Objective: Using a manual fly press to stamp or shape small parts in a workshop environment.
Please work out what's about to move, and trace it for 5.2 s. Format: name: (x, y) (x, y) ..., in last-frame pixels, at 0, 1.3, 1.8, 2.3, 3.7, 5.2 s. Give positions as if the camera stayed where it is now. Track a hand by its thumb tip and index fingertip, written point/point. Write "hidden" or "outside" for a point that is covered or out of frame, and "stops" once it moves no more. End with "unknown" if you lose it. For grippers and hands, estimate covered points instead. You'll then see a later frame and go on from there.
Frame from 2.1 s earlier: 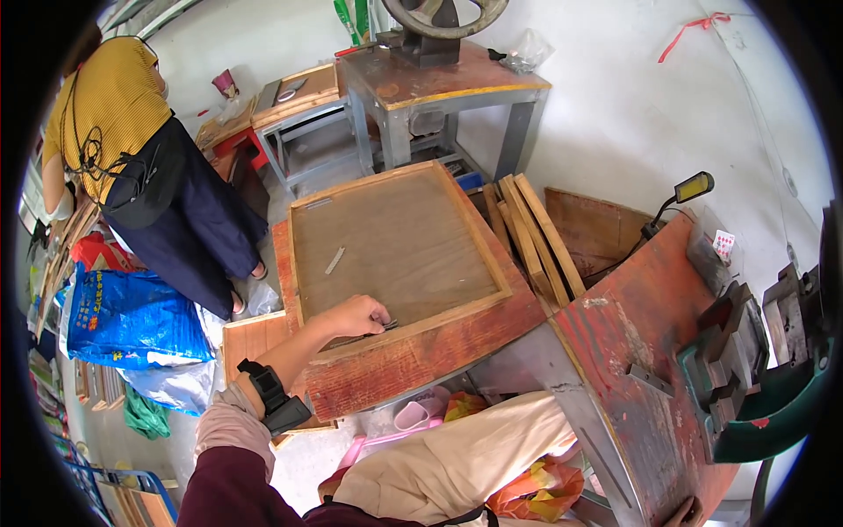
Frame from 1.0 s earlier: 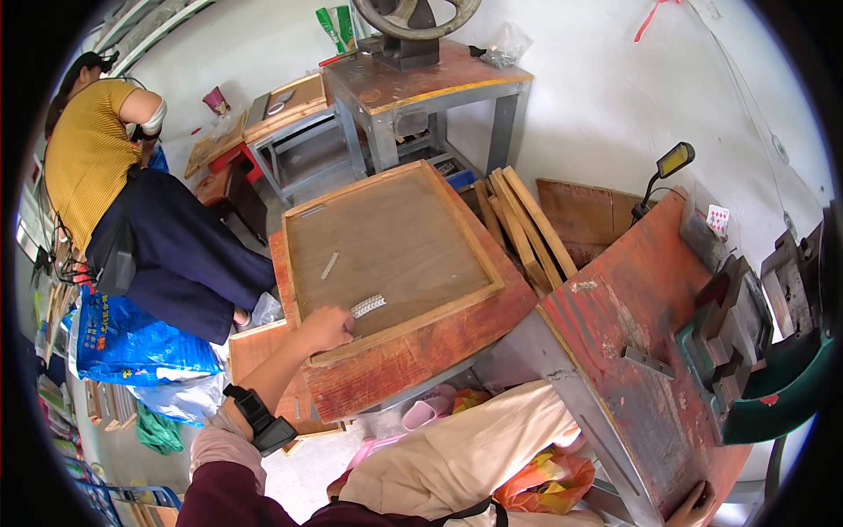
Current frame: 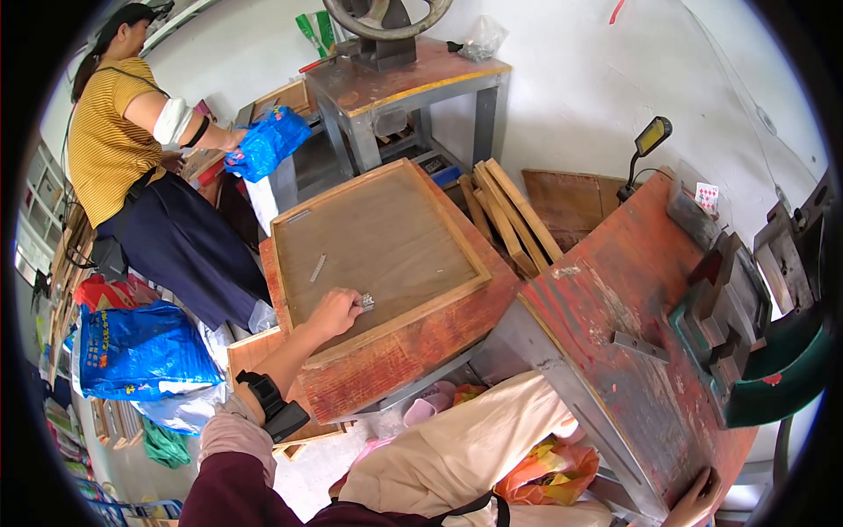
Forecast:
thin metal strip: (317, 267) (315, 259) (362, 299) hidden hidden hidden
thin metal strip: (299, 215) (299, 215) (299, 215) (299, 215) (305, 212) (325, 253)
left hand: (360, 312)/(358, 309) (318, 270)/(318, 265) (354, 310)/(360, 307) (350, 295)/(348, 287) (299, 222)/(298, 221) (323, 258)/(323, 253)
right hand: (710, 466)/(711, 470) (706, 467)/(709, 469) (707, 471)/(710, 470) (708, 470)/(712, 476) (712, 481)/(713, 488) (713, 484)/(715, 487)

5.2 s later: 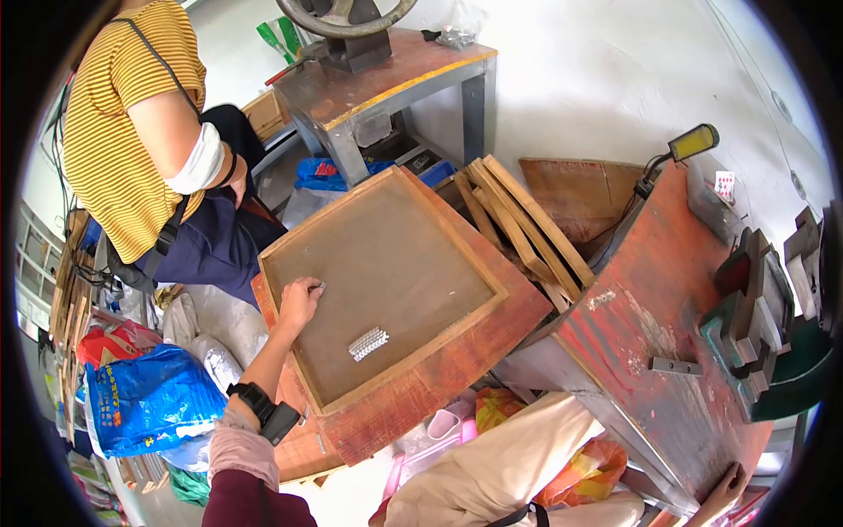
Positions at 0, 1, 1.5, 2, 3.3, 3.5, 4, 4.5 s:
thin metal strip: (319, 286) (362, 353) hidden hidden hidden hidden hidden hidden
shiny perforated metal strip: hidden hidden hidden hidden (661, 421) (658, 401) stops
left hand: (317, 289)/(317, 283) (367, 355)/(364, 345) (364, 358)/(361, 351) (364, 358)/(361, 352) (639, 414)/(643, 405) (638, 395)/(644, 379) (353, 282)/(345, 269) (307, 253)/(302, 250)

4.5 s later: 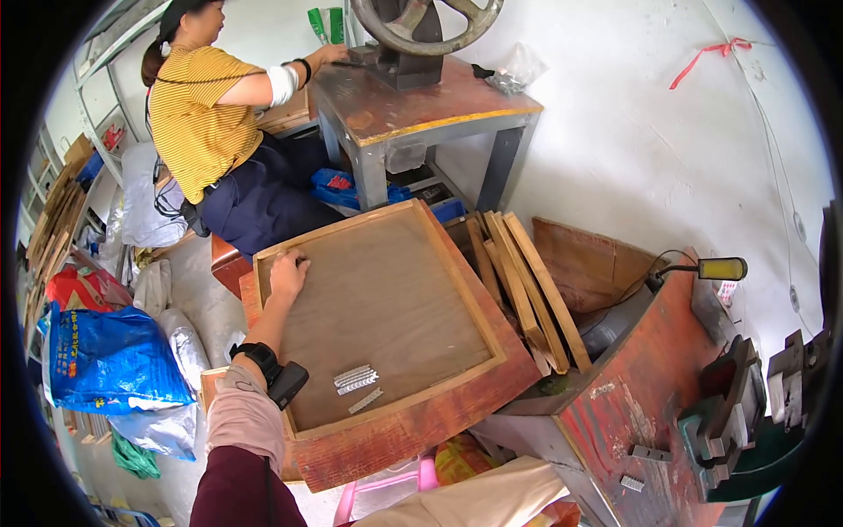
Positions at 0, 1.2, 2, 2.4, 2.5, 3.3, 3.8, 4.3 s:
left hand: (306, 263)/(302, 258) outside/(621, 519) (611, 461)/(622, 454) (647, 513)/(652, 497) outside/(652, 524) unknown
right hand: outside outside (621, 475)/(625, 469) (636, 513)/(654, 507) outside outside outside outside

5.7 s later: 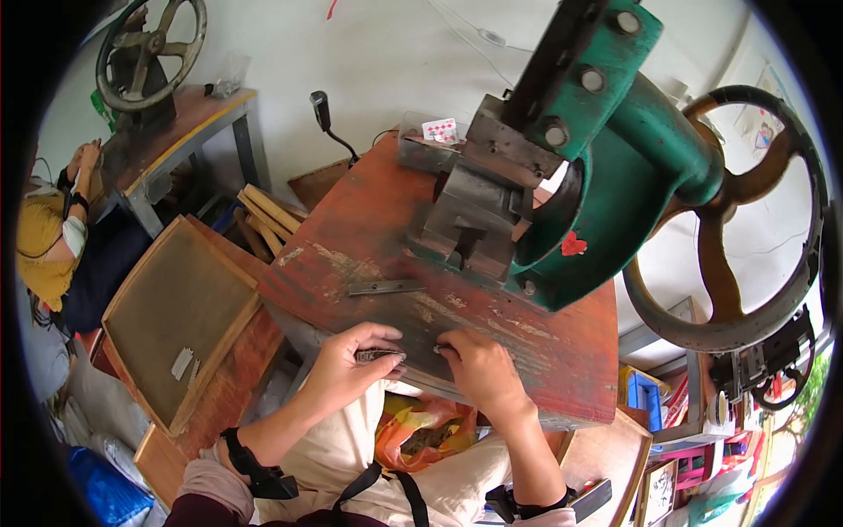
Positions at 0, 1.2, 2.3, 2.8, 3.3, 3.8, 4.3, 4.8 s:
shiny perforated metal strip: (378, 354) (409, 396) (418, 406) (371, 406) (339, 405) (184, 366) hidden hidden
left hand: (396, 358)/(400, 342) (422, 410)/(427, 383) (435, 425)/(433, 402) (380, 418)/(389, 406) (345, 414)/(349, 403) (188, 363)/(188, 361) (202, 374)/(197, 367) (199, 371)/(196, 364)
right hand: (448, 352)/(443, 338) (465, 390)/(463, 386) (450, 430)/(446, 418) (406, 419)/(398, 405) (370, 412)/(365, 395) (389, 422)/(392, 397) (389, 424)/(392, 401) (395, 427)/(396, 409)

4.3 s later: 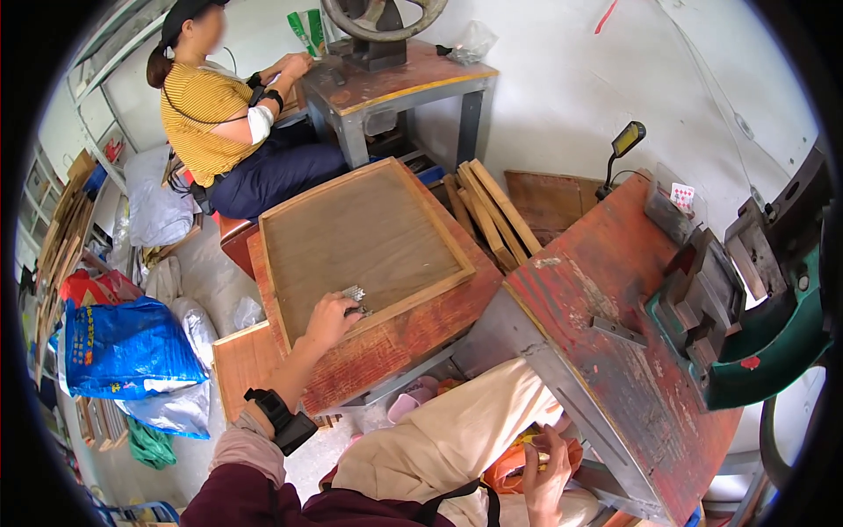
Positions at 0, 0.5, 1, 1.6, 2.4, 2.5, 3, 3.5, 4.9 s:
left hand: (357, 316)/(355, 307) (355, 312)/(356, 304) (356, 311)/(358, 304) (358, 314)/(359, 303) (360, 312)/(359, 303) (361, 314)/(359, 304) (362, 309)/(360, 305) (356, 299)/(358, 297) (347, 313)/(348, 302)
right hand: (530, 448)/(548, 429) (533, 452)/(546, 437) (529, 453)/(538, 442) (527, 454)/(533, 444) (524, 455)/(530, 447) (524, 457)/(530, 448) (521, 456)/(527, 448) (520, 458)/(526, 449) (511, 457)/(517, 449)

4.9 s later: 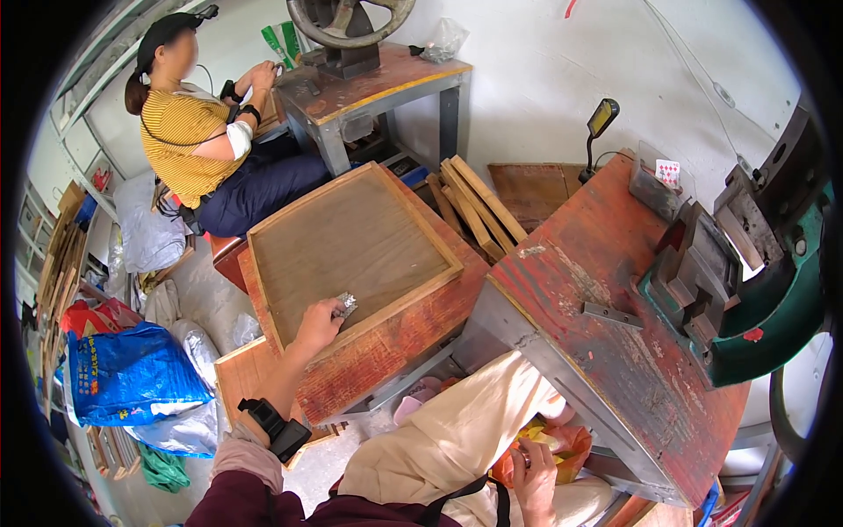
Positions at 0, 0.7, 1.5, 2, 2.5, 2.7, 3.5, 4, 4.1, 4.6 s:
bunch of perforated metal strips: (344, 306) (348, 304) (344, 302) (343, 304) (342, 303) (341, 301) (583, 365) (641, 388) stops
left hand: (342, 320)/(342, 309) (349, 314)/(348, 305) (341, 317)/(343, 302) (342, 315)/(338, 294) (339, 313)/(339, 298) (339, 310)/(338, 296) (564, 373)/(588, 353) (622, 392)/(659, 365) stops
right hand: (516, 452)/(522, 443) (516, 453)/(522, 444) (514, 456)/(520, 447) (512, 455)/(518, 445) (511, 455)/(517, 446) (514, 457)/(520, 447) (575, 453)/(592, 439) (639, 406)/(666, 381) (644, 401)/(669, 378) (690, 406)/(677, 374)

